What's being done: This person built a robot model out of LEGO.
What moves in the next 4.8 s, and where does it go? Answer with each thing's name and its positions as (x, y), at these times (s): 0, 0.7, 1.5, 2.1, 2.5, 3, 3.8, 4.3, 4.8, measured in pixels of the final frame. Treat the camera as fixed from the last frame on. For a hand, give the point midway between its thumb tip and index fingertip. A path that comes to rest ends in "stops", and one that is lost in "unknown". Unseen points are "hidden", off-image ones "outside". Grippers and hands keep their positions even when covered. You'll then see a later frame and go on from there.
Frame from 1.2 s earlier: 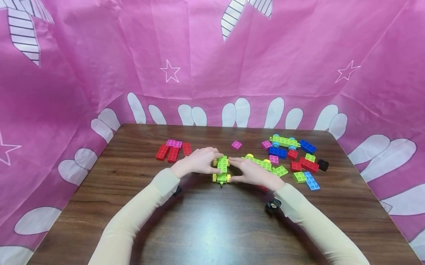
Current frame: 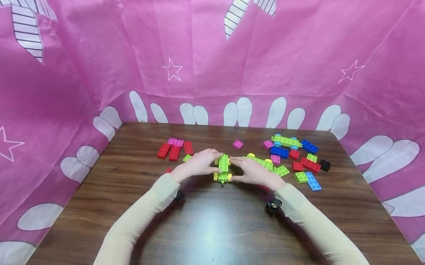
left hand: (227, 164) (226, 164) (227, 164) (227, 164) (227, 164) (226, 165) (218, 163) (189, 168) (172, 175)

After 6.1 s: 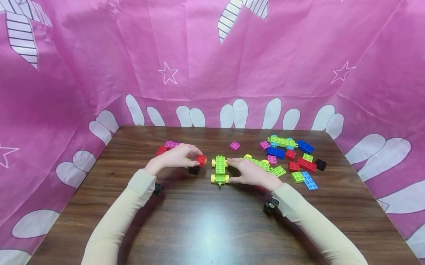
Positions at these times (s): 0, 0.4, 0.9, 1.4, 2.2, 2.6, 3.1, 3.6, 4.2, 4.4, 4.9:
small red square brick: (201, 160) (210, 157) (215, 156) (218, 156) stops
left hand: (204, 162) (213, 160) (218, 158) (221, 159) stops

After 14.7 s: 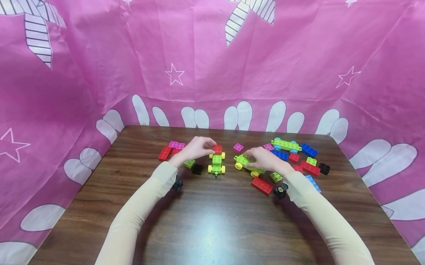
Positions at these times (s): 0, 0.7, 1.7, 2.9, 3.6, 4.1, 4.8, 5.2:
lime green wheeled base with green brick: (216, 162) (213, 156) (213, 152) stops
small red square brick: (217, 149) (213, 143) (214, 140) stops
lime green base with yellow wheels: (249, 164) (246, 164) (240, 168) (235, 171) (232, 175) stops
left hand: (219, 150) (216, 143) (216, 139) (215, 139) (216, 138) (215, 138) (225, 173) (227, 179)
right hand: (249, 163) (247, 163) (239, 165) (242, 171) (241, 178) (240, 178) (239, 180) (239, 181)

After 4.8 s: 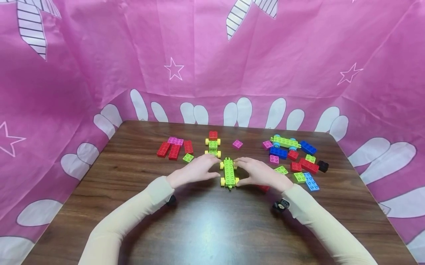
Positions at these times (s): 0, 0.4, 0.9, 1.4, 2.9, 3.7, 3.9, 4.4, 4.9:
left hand: (225, 169) (227, 176) stops
right hand: (238, 177) (238, 178) (238, 179) (238, 180) (244, 144) stops

